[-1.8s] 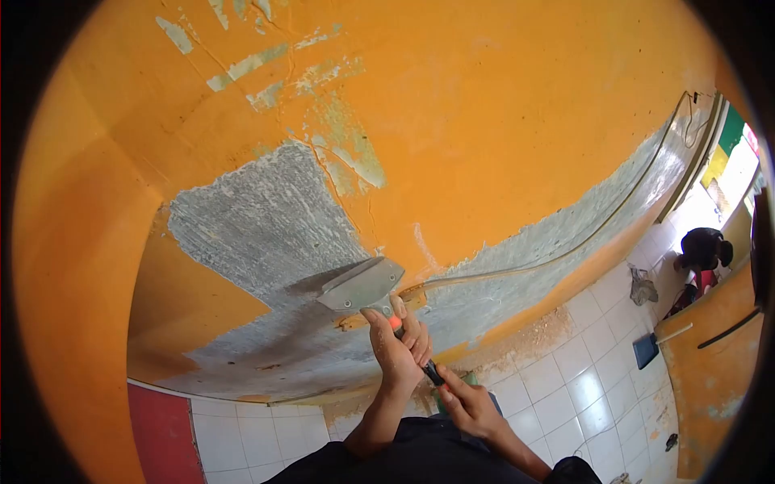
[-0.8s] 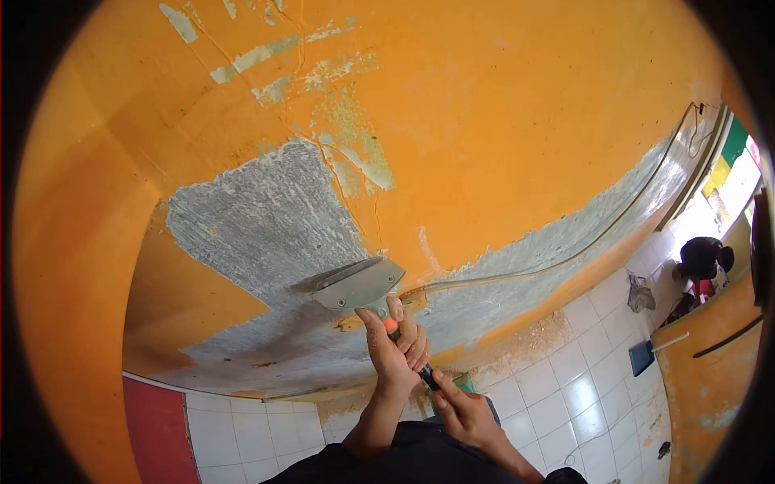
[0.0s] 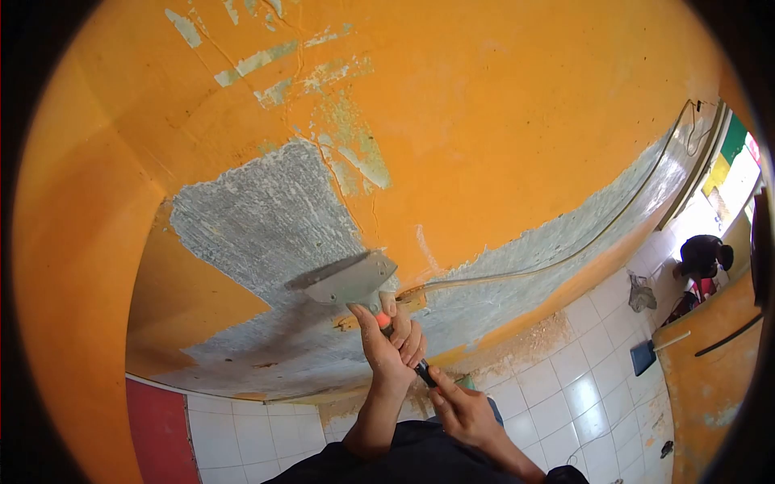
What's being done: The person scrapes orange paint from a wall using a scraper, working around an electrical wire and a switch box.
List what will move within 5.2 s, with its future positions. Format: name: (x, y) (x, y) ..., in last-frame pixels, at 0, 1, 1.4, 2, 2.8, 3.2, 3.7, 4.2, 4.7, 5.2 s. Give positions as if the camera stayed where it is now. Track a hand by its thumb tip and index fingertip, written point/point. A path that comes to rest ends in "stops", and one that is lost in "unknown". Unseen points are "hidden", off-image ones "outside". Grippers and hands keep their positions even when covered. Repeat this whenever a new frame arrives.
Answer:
metal paint scraper with black and orange handle: (380, 315) (375, 309) (375, 313) (374, 306) (371, 300) (364, 293) (361, 286) (353, 281) (335, 247) (358, 275)
left hand: (348, 307)/(390, 314) (341, 301)/(388, 309) (342, 303)/(388, 311) (339, 294)/(385, 305) (331, 287)/(384, 300) (325, 282)/(378, 293) (319, 275)/(376, 287) (309, 271)/(368, 280) (285, 238)/(344, 244) (315, 264)/(371, 270)
right hand: (436, 400)/(435, 369) (428, 407)/(427, 373) (429, 404)/(431, 369) (426, 401)/(427, 365) (425, 397)/(427, 358) (430, 404)/(430, 363) (432, 409)/(432, 362) (432, 418)/(433, 361) (426, 410)/(427, 345) (436, 407)/(429, 356)

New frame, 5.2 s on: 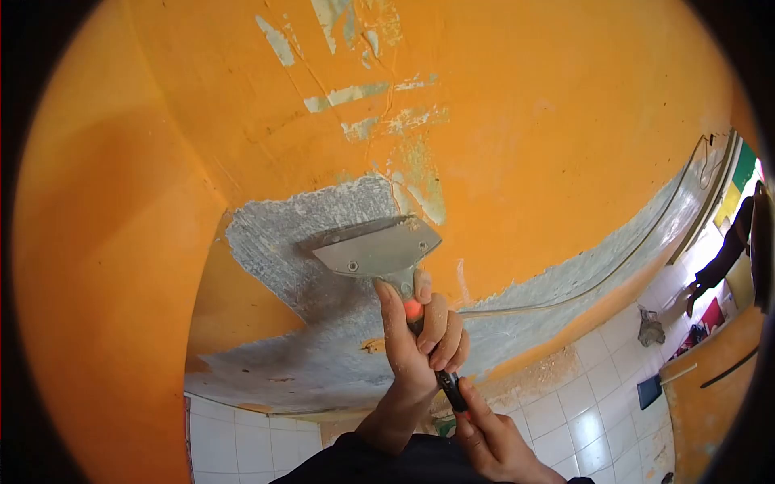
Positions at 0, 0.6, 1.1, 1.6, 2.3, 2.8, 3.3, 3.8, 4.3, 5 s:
metal paint scraper with black and orange handle: (409, 302) (409, 299) (408, 299) (407, 287) (405, 288) (409, 291) (423, 315) (415, 319) stops
left hand: (371, 290)/(425, 299) (371, 280)/(427, 288) (369, 278)/(426, 287) (362, 274)/(423, 278) (366, 275)/(426, 276) (373, 284)/(427, 281) (382, 302)/(437, 294) (382, 301)/(427, 309) (389, 302)/(431, 313) (383, 308)/(425, 318)
right hand: (467, 426)/(465, 379) (468, 425)/(465, 379) (463, 427)/(468, 377) (478, 423)/(469, 375) (488, 425)/(482, 370) (497, 413)/(486, 365) (485, 431)/(485, 394) (490, 440)/(483, 406) (494, 435)/(496, 397) (486, 434)/(488, 398)

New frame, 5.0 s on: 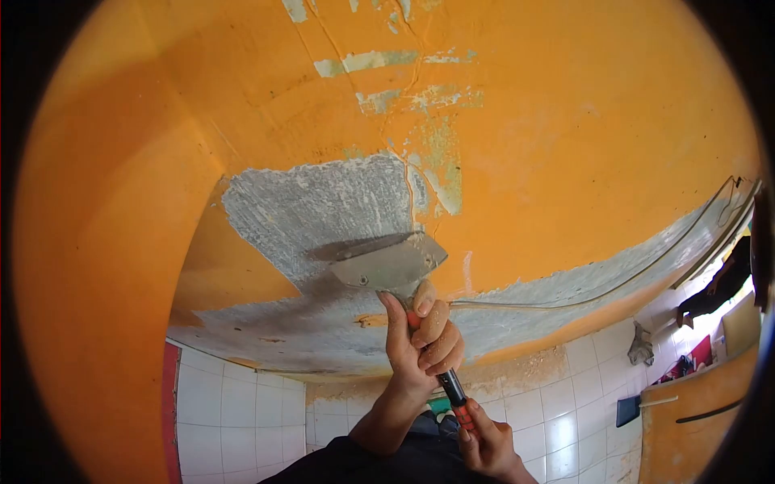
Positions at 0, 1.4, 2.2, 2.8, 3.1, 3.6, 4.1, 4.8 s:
metal paint scraper with black and orange handle: (411, 313) (410, 295) (409, 300) (412, 297) (407, 285) (408, 281) (416, 293) (423, 325)
left hand: (381, 293)/(422, 312) (374, 277)/(423, 299) (373, 276)/(424, 300) (373, 273)/(428, 296) (366, 262)/(422, 282) (365, 260)/(424, 278) (374, 274)/(430, 292) (393, 313)/(431, 330)
right hand: (464, 432)/(473, 398) (477, 429)/(484, 392) (497, 460)/(494, 407) (494, 445)/(495, 394) (498, 451)/(499, 398) (497, 438)/(498, 389) (482, 426)/(493, 383) (459, 425)/(467, 392)

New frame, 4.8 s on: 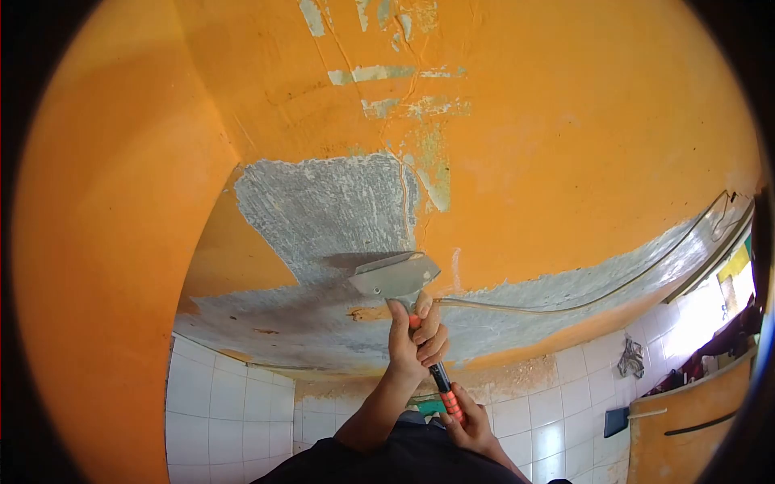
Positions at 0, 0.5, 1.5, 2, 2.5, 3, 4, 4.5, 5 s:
metal paint scraper with black and orange handle: (413, 317) (408, 314) (404, 295) (400, 281) (407, 275) (405, 265) (399, 295) stops
left hand: (385, 302)/(420, 319) (380, 294)/(417, 312) (373, 279)/(415, 301) (369, 261)/(416, 284) (374, 257)/(420, 283) (368, 248)/(421, 273) (368, 273)/(410, 299) (370, 262)/(413, 292) (371, 256)/(413, 286)
right hand: (445, 418)/(454, 386) (442, 415)/(450, 382) (441, 409)/(447, 375) (452, 417)/(458, 376) (455, 420)/(463, 376) (460, 421)/(471, 375) (428, 420)/(440, 381) (426, 424)/(441, 384) (423, 427)/(439, 386)

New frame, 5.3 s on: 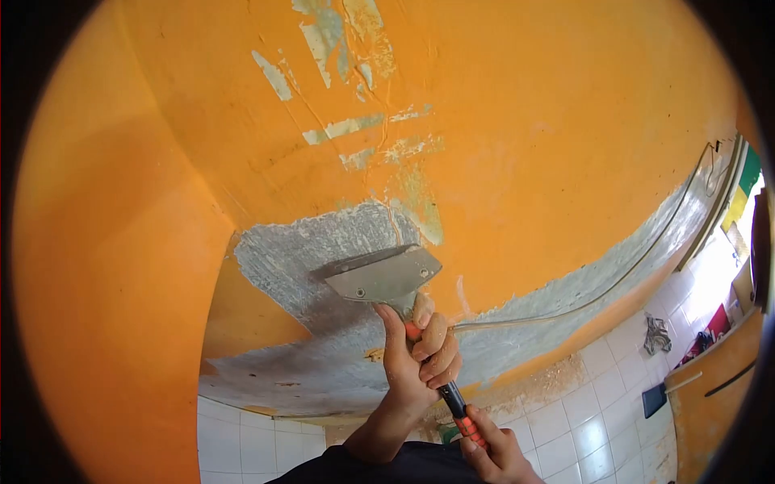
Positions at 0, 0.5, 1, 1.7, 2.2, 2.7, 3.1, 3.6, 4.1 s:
left hand: (376, 299)/(423, 319) (380, 299)/(433, 312) (384, 314)/(432, 328) (377, 310)/(422, 330) (379, 302)/(426, 322) (380, 303)/(425, 321) (383, 301)/(431, 323) (388, 310)/(435, 327) (386, 308)/(434, 324)
right hand: (470, 444)/(470, 406) (490, 429)/(486, 394) (473, 435)/(474, 400) (446, 432)/(455, 397) (458, 430)/(466, 391) (463, 443)/(471, 403) (470, 448)/(477, 404) (477, 447)/(474, 410) (466, 440)/(466, 407)

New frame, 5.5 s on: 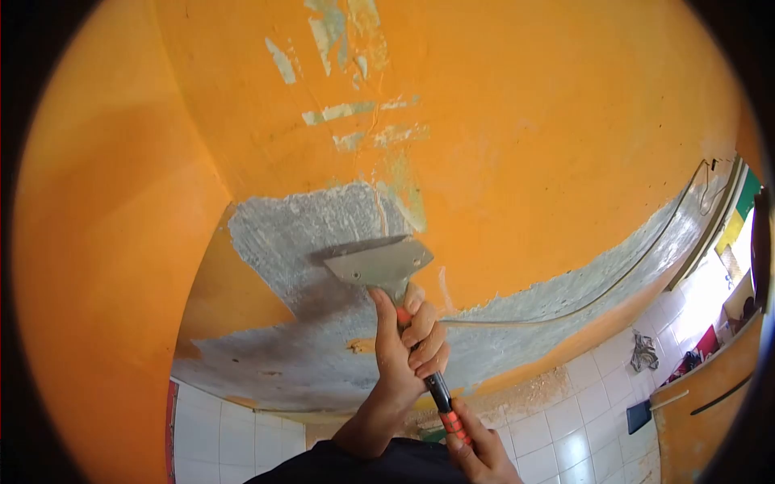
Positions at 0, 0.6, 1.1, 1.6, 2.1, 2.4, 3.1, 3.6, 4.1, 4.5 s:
metal paint scraper with black and orange handle: (401, 311) (403, 304) (399, 302) (398, 321) (394, 317) (392, 317) (394, 306) (398, 310) (405, 331) (406, 333)
left hand: (372, 287)/(414, 304) (367, 285)/(414, 301) (363, 283)/(412, 297) (366, 300)/(409, 319) (361, 294)/(405, 315) (358, 298)/(402, 317) (360, 288)/(404, 309) (364, 282)/(411, 305) (375, 309)/(415, 324) (379, 318)/(415, 326)
right hand: (457, 436)/(456, 397) (461, 434)/(455, 397) (463, 429)/(460, 390) (432, 428)/(436, 395) (427, 428)/(436, 391) (420, 431)/(425, 397) (423, 428)/(430, 388) (422, 433)/(437, 392) (433, 425)/(436, 397) (439, 420)/(442, 393)

